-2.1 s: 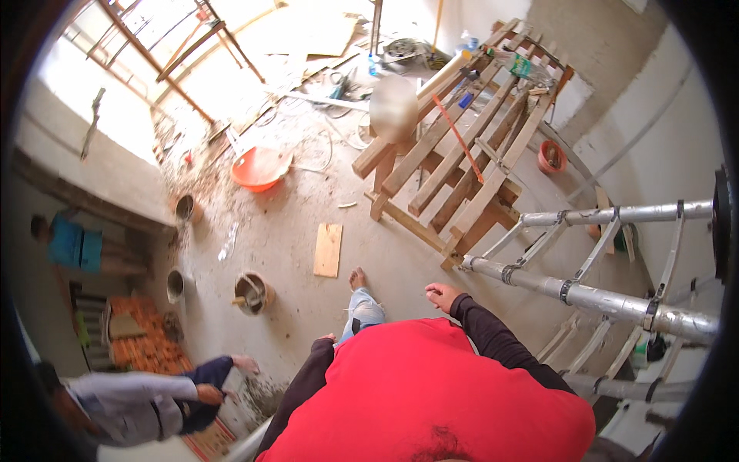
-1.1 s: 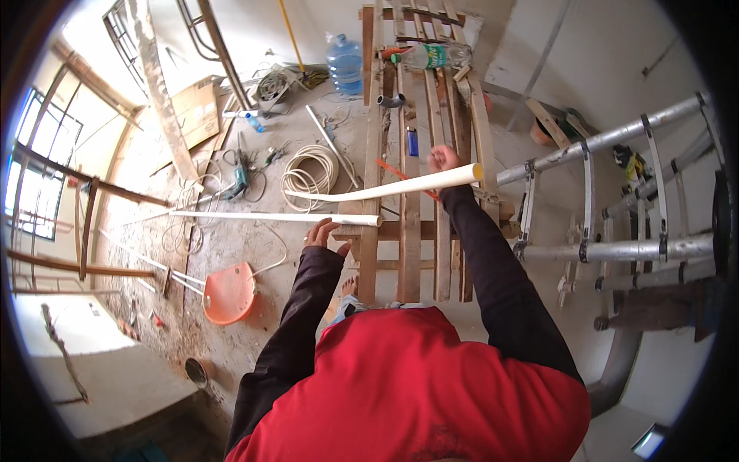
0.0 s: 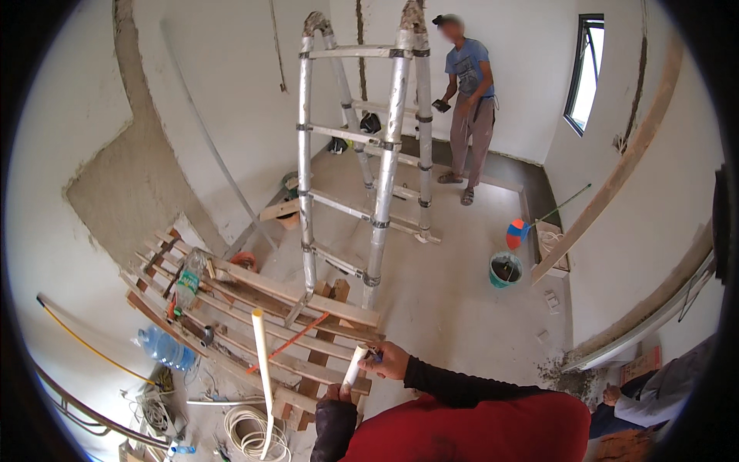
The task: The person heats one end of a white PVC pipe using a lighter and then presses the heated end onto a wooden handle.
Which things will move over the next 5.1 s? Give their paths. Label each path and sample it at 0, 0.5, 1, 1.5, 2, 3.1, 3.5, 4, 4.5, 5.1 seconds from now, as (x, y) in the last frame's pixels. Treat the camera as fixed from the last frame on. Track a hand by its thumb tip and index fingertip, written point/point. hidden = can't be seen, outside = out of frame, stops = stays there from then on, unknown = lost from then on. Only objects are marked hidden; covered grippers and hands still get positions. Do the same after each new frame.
white PVC pipe with blue print: (352, 372) (368, 351) (376, 333) (394, 308) (385, 321) (353, 383) (355, 377) (354, 380) (348, 385) (348, 387)
blue lighter: (376, 357) (404, 314) (410, 297) (422, 275) (413, 278) (410, 291) (404, 284) (396, 280) stops
left hand: (345, 388)/(343, 392) (362, 378)/(351, 384) (371, 367)/(358, 373) (390, 338)/(376, 342) (388, 331)/(378, 322) (382, 312)/(371, 311) (373, 306)/(367, 309) (378, 307)/(367, 310) (377, 306)/(366, 314) (376, 305)/(370, 310)
right hand: (358, 364)/(358, 360) (378, 322)/(377, 324) (386, 303)/(386, 303) (404, 278)/(406, 280) (397, 290)/(403, 293) (402, 284)/(403, 302) (396, 278)/(398, 294) (387, 283)/(397, 293) stops

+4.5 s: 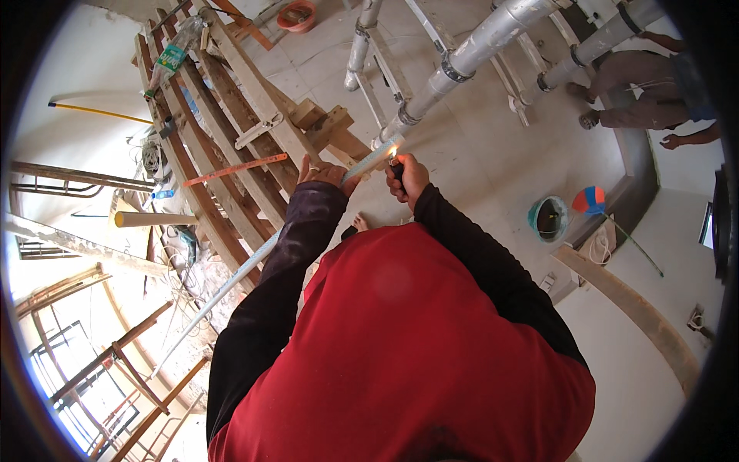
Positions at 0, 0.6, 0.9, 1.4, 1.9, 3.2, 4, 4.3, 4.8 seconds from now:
white PVC pipe with blue print: (266, 249) (260, 256) (260, 261) (262, 261) (332, 176) (284, 177) (286, 184) (283, 191) (282, 183)
blue lighter: (396, 169) (397, 167) (397, 169) (401, 170) (391, 173) (336, 176) stops
left hand: (358, 178)/(345, 174) (355, 179)/(350, 175) (356, 183)/(347, 174) (356, 185)/(340, 176) (337, 193)/(315, 184) (276, 208)/(270, 195) (284, 216)/(274, 197) (287, 218)/(268, 204) (277, 213)/(267, 198)
right hand: (399, 155)/(393, 175) (399, 154)/(393, 173) (399, 156)/(393, 175) (403, 154)/(397, 176) (395, 152)/(386, 183) (333, 144)/(329, 187) (334, 152)/(329, 190) unknown

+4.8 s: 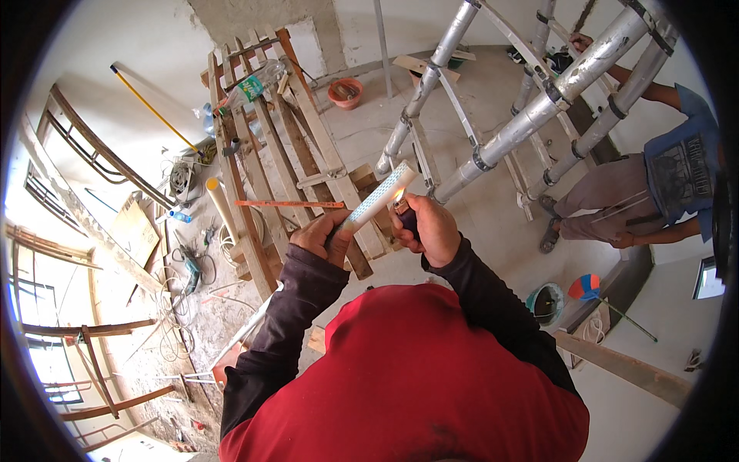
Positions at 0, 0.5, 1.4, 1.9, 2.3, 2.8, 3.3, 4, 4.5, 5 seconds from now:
white PVC pipe with blue print: (366, 209) (363, 211) (362, 215) (359, 216) (361, 214) (360, 214) (360, 213) (356, 213) stops
right hand: (410, 194)/(399, 226) (408, 191)/(397, 225) (404, 195)/(395, 228) (403, 195)/(394, 227) (406, 193)/(396, 225) (405, 193)/(396, 226) (403, 194)/(392, 228) (397, 194)/(388, 227) stops

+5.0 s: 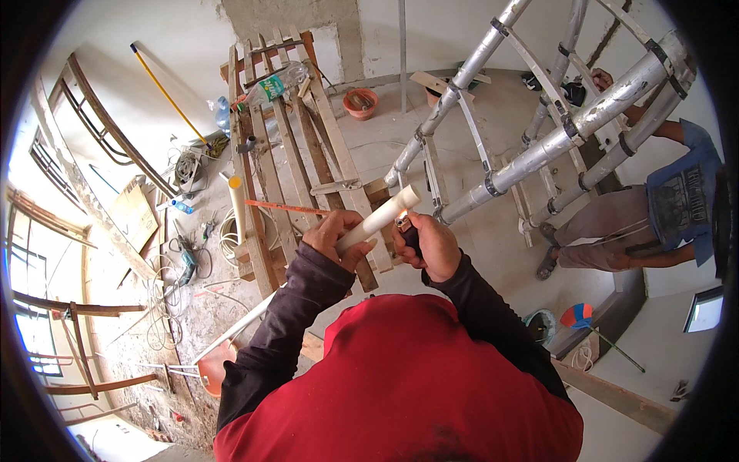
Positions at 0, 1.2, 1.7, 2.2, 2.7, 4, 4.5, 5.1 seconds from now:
white PVC pipe with blue print: (371, 225) (370, 227) (369, 228) (371, 229) (371, 224) (384, 225) (391, 230) (390, 224)
blue lighter: (410, 234) (409, 237) (413, 233) (412, 234) (415, 228) (426, 219) (447, 215) (439, 210)
left hand: (373, 241)/(359, 224) (369, 246)/(357, 230) (371, 245)/(358, 228) (372, 247)/(355, 229) (372, 241)/(359, 227) (366, 227)/(374, 231) (374, 231)/(381, 239) (378, 234)/(378, 234)
right hand: (413, 212)/(401, 245) (414, 213)/(402, 246) (417, 211)/(405, 242) (416, 210)/(403, 242) (421, 203)/(408, 235) (430, 201)/(409, 216) (422, 220)/(408, 206) (423, 214)/(418, 220)

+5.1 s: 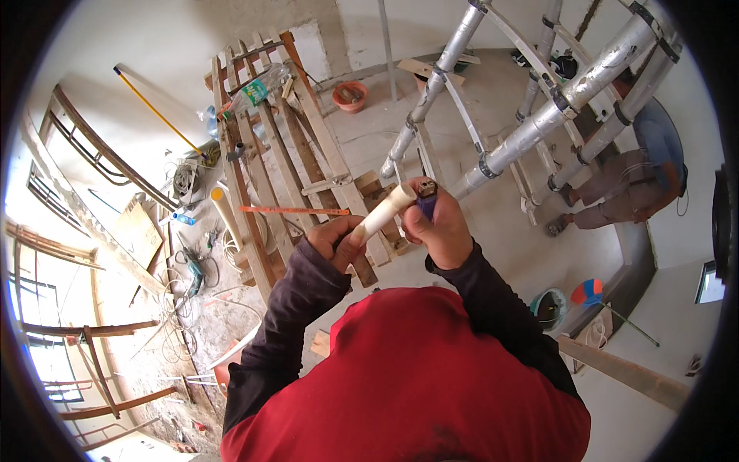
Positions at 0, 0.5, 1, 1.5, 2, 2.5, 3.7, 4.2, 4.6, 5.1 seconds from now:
blue lighter: (426, 200) (425, 212) (431, 223) (422, 223) (416, 220) stops
left hand: (364, 230)/(367, 229) (374, 242)/(367, 231) (377, 239)/(364, 224) (375, 241)/(364, 227) (369, 231)/(365, 228) (377, 241)/(359, 233) (368, 230)/(360, 235) (371, 238)/(356, 229) stops
right hand: (409, 205)/(406, 212) (392, 223)/(395, 214) (438, 195)/(420, 230) (429, 198)/(417, 234) (423, 196)/(411, 228) (421, 196)/(408, 224) (419, 196)/(408, 231) (420, 197)/(409, 232) (418, 197)/(403, 229) (418, 197)/(403, 228)

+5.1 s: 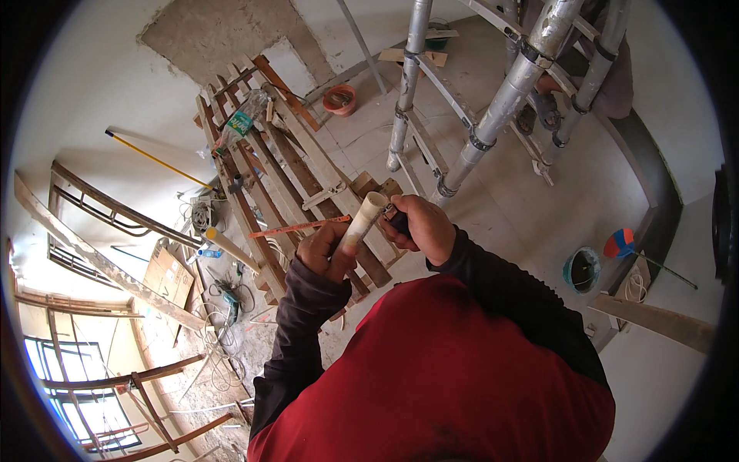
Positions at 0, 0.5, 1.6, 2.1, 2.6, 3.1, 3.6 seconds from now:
white PVC pipe with blue print: (359, 226) (360, 230) (359, 230) (358, 235) (358, 239) (363, 242) (373, 240)
blue lighter: (397, 219) (398, 221) (395, 225) (395, 227) (395, 230) (397, 231) (418, 200)
left hand: (355, 241)/(353, 236) (366, 249)/(347, 237) (356, 242)/(357, 239) (363, 251)/(350, 243) (360, 253)/(352, 242) (361, 251)/(359, 255) (357, 243)/(366, 258)
right hand: (397, 192)/(389, 226) (397, 193)/(393, 230) (395, 199)/(388, 234) (393, 201)/(388, 233) (394, 201)/(390, 235) (393, 202)/(387, 236) (387, 210)/(389, 217)

